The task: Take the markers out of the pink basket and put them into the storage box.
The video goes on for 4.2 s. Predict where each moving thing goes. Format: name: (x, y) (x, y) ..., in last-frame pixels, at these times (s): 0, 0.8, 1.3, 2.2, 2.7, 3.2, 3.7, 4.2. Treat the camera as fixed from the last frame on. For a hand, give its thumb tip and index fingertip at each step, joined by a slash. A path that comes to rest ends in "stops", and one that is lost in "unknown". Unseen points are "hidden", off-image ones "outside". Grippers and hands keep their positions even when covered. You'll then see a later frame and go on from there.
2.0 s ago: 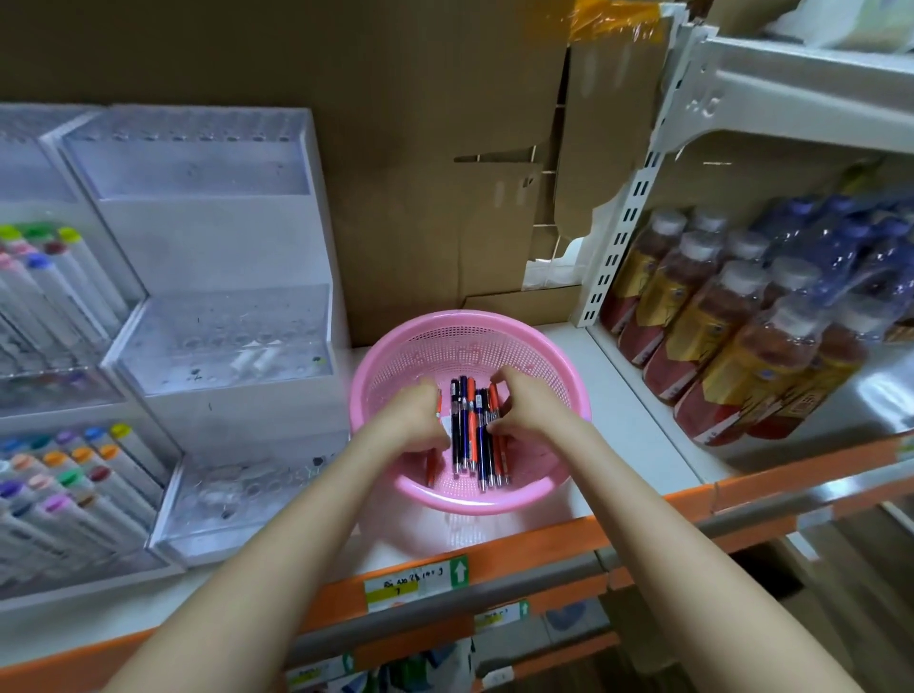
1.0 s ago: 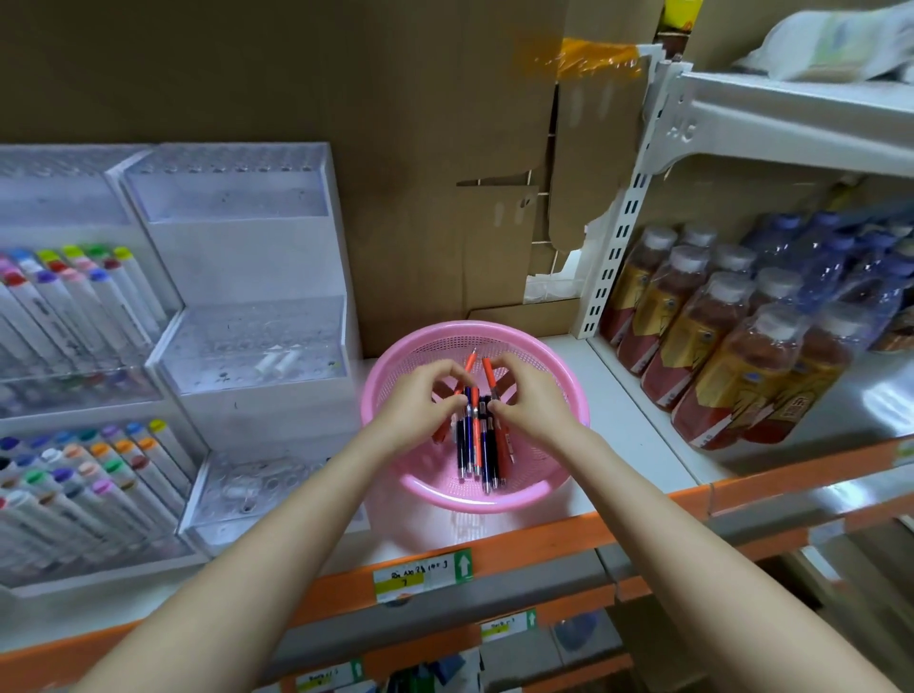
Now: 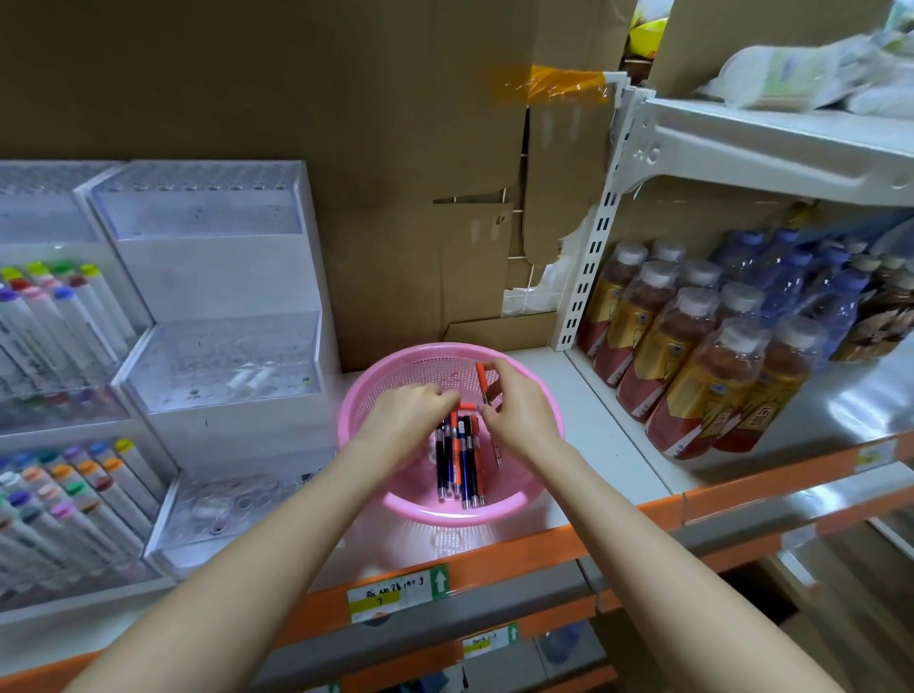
red pen: (406, 400) (354, 392) (127, 474) (150, 517) (154, 522) stops
red pen: (488, 409) (399, 385) (207, 459) (154, 491) (167, 490) (173, 493) (170, 496) (168, 519)
left hand: (423, 423)/(450, 396) (362, 370)/(361, 324) (144, 446)/(114, 406) (145, 489)/(128, 466) (151, 497)/(144, 471) (156, 506)/(146, 469) (154, 493)/(145, 471) (133, 499)/(135, 470)
right hand: (485, 405)/(480, 360) (396, 371)/(387, 312) (204, 442)/(186, 385) (164, 480)/(142, 429) (192, 479)/(156, 421) (193, 484)/(165, 426) (191, 486)/(154, 445) (181, 483)/(162, 472)

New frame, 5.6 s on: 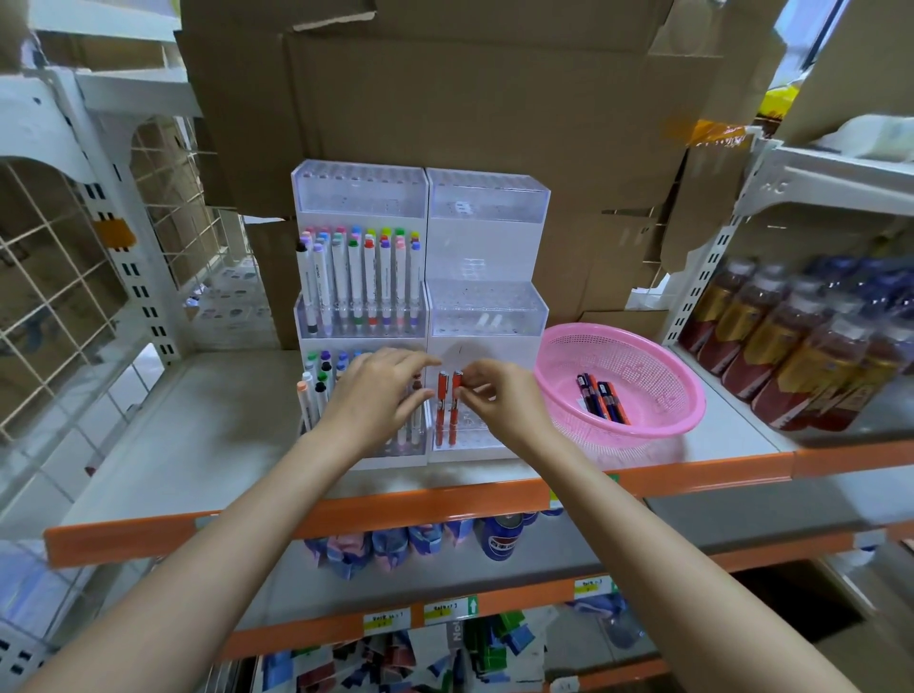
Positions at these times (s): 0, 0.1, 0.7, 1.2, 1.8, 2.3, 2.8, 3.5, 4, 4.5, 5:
black pen: hidden hidden hidden hidden hidden (591, 417) (592, 414) (614, 366) (553, 331) (471, 365) (468, 383)
dark blue pen: hidden hidden hidden hidden hidden (608, 419) (615, 419) (626, 367) (568, 346) (512, 365) (500, 366)
left hand: (433, 389)/(437, 357) (436, 387)/(443, 358) (445, 376)/(444, 357) (586, 379)/(575, 375) (603, 391)/(595, 371) (604, 424)/(587, 386) (603, 416)/(581, 385) (625, 342)/(626, 330) (560, 299)/(560, 284) (481, 332)/(468, 321) (481, 355)/(472, 343)
right hand: (459, 388)/(459, 380) (457, 387)/(457, 379) (455, 391)/(457, 378) (585, 376)/(581, 361) (613, 398)/(605, 366) (600, 409)/(594, 385) (606, 410)/(609, 385) (613, 344)/(611, 330) (562, 320)/(561, 303) (508, 339)/(506, 322) (500, 342)/(499, 323)

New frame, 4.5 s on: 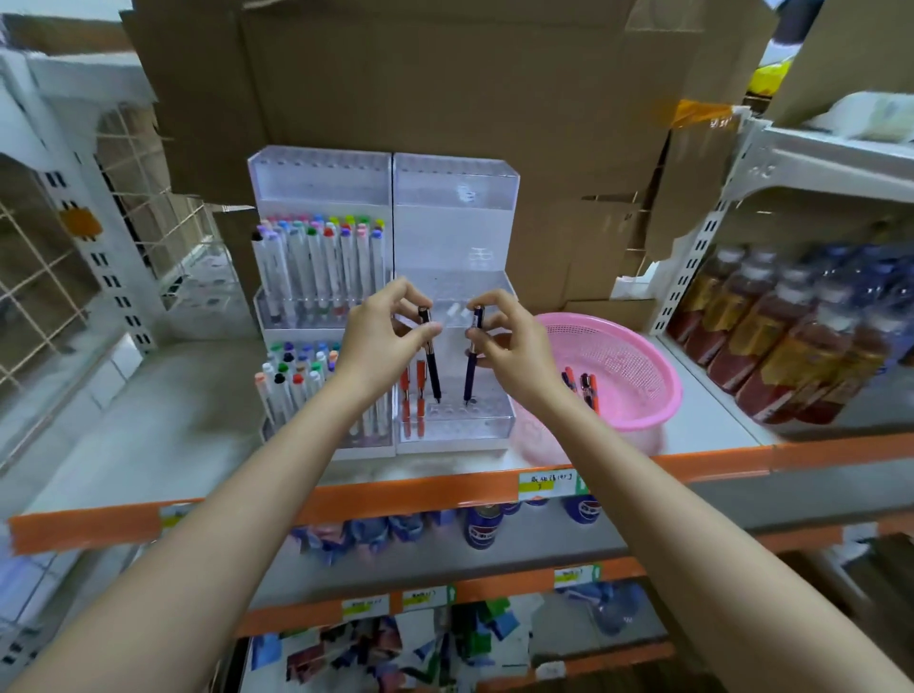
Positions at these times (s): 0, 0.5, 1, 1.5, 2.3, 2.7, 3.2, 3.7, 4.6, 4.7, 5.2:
black pen: (430, 356) (430, 374) (432, 391) (436, 398) stops
dark blue pen: (473, 356) (462, 358) (459, 365) (468, 364) (468, 363) (468, 362) (456, 377) (451, 400) stops
left hand: (441, 323)/(427, 311) (443, 346)/(434, 334) (440, 371)/(446, 355) (443, 376)/(444, 358) (443, 380)/(448, 356) (449, 376)/(441, 362) (438, 378)/(433, 364) (436, 378)/(433, 368) (444, 371)/(436, 364) (447, 370)/(439, 360) (534, 350)/(523, 339)
right hand: (472, 329)/(469, 312) (465, 333)/(463, 314) (462, 341)/(458, 320) (470, 340)/(466, 319) (469, 337)/(468, 317) (469, 335)/(468, 316) (453, 358)/(456, 339) (449, 385)/(454, 373) (447, 382)/(457, 380) (450, 385)/(456, 378) (534, 346)/(531, 338)

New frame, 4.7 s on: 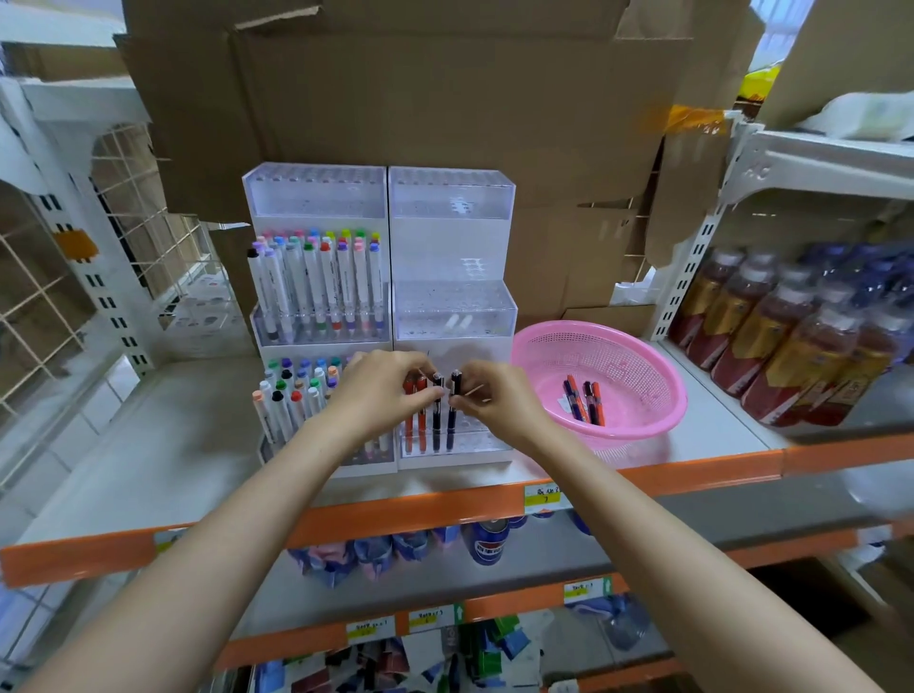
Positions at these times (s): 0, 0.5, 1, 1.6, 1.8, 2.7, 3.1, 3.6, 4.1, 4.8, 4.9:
dark blue pen: (570, 400) (570, 400) (570, 400) (570, 400) (578, 409) (566, 394) (580, 326) (486, 333) (466, 370) (466, 380) (466, 382)
orange pen: (598, 403) (598, 403) (598, 403) (599, 422) (601, 419) (596, 376) (584, 342) (509, 355) (485, 370) stops
left hand: (446, 383)/(438, 373) (534, 360)/(523, 349) (584, 394)/(573, 367) (585, 409)/(566, 386) (580, 415)/(566, 387) (565, 389)/(563, 386) (578, 310)/(570, 302) (490, 317)/(480, 297) (476, 352)/(480, 323) (474, 361)/(471, 341) (475, 362)/(471, 341)
right hand: (450, 398)/(457, 391) (535, 355)/(531, 348) (592, 394)/(590, 364) (585, 405)/(598, 382) (590, 407)/(603, 396) (591, 369)/(593, 353) (574, 327)/(577, 314) (497, 344)/(508, 326) (477, 358)/(486, 340) stops

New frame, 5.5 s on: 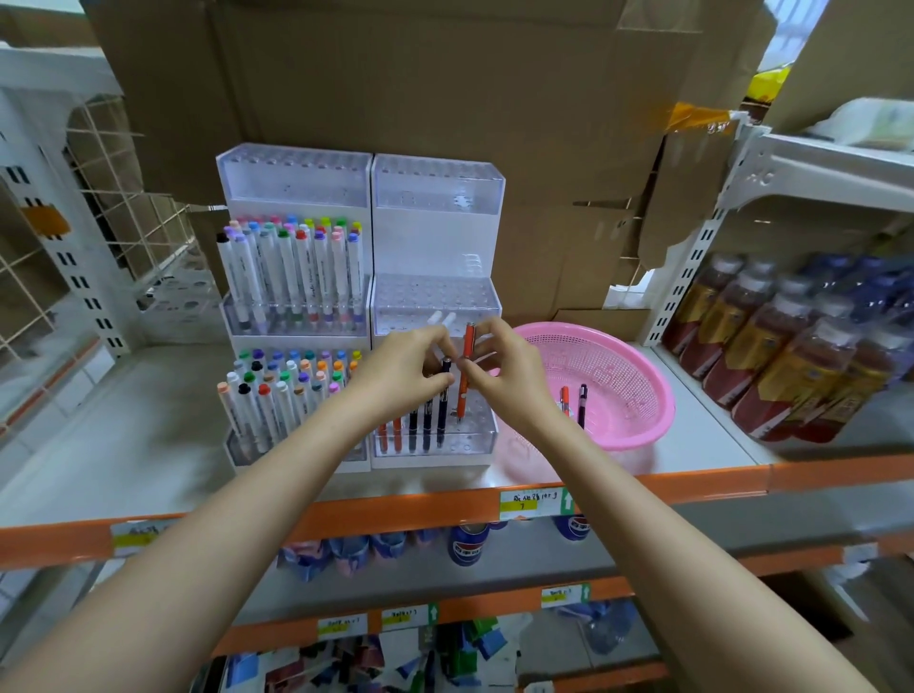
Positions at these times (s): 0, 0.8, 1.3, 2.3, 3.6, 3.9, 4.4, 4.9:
orange pen: (464, 372) (468, 378) (468, 379) (461, 381) (459, 412) stops
left hand: (454, 373)/(455, 359) (457, 390)/(447, 366) (452, 396)/(447, 382) (429, 393)/(428, 370) (440, 386)/(439, 362) (456, 377)/(454, 373) (529, 353)/(518, 336) (557, 391)/(556, 395)
right hand: (461, 359)/(468, 340) (464, 364)/(472, 344) (466, 365)/(473, 346) (463, 371)/(468, 358) (456, 396)/(461, 398) (457, 400)/(458, 396) (515, 371)/(501, 352) (581, 399)/(571, 381)

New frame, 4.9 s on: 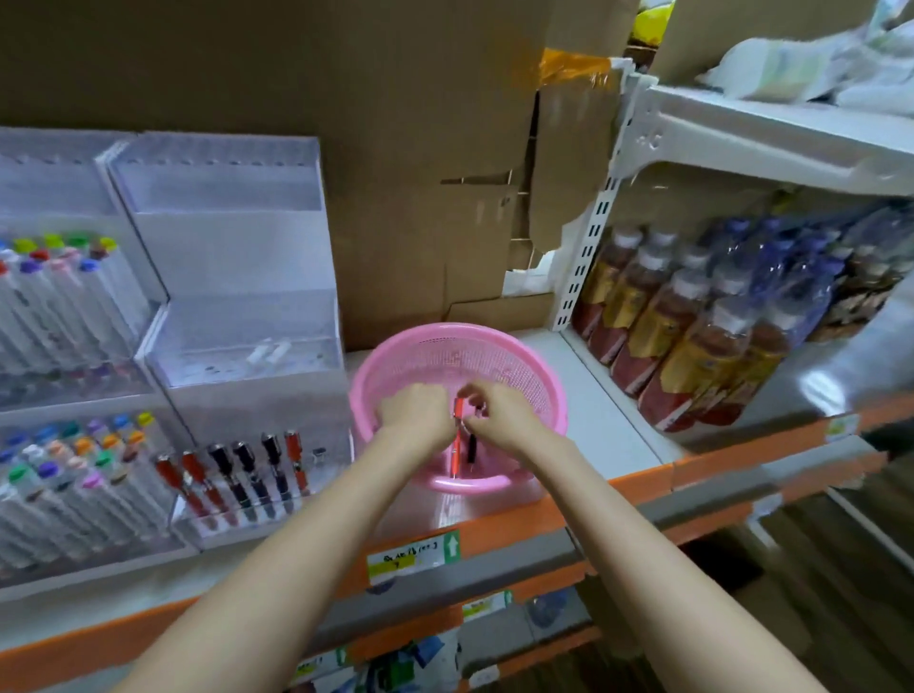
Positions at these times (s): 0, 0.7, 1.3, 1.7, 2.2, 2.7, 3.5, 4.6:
orange pen: (457, 436) (440, 437) (446, 426) (449, 424) (373, 368) (275, 434) (285, 471) (293, 490)
black pen: (473, 437) (487, 423) (475, 413) (471, 405) (402, 382) (303, 442) (317, 447) (316, 454)
left hand: (440, 412)/(441, 415) (447, 418)/(452, 397) (463, 389)/(453, 378) (454, 396)/(452, 379) (361, 327)/(387, 299) (281, 383)/(302, 359) (294, 416)/(299, 399) (286, 430)/(305, 428)
right hand: (469, 417)/(460, 394) (473, 409)/(470, 384) (460, 393)/(451, 367) (456, 378)/(445, 353) (400, 340)/(390, 310) (328, 394)/(315, 364) (337, 400)/(331, 369) (342, 411)/(331, 378)

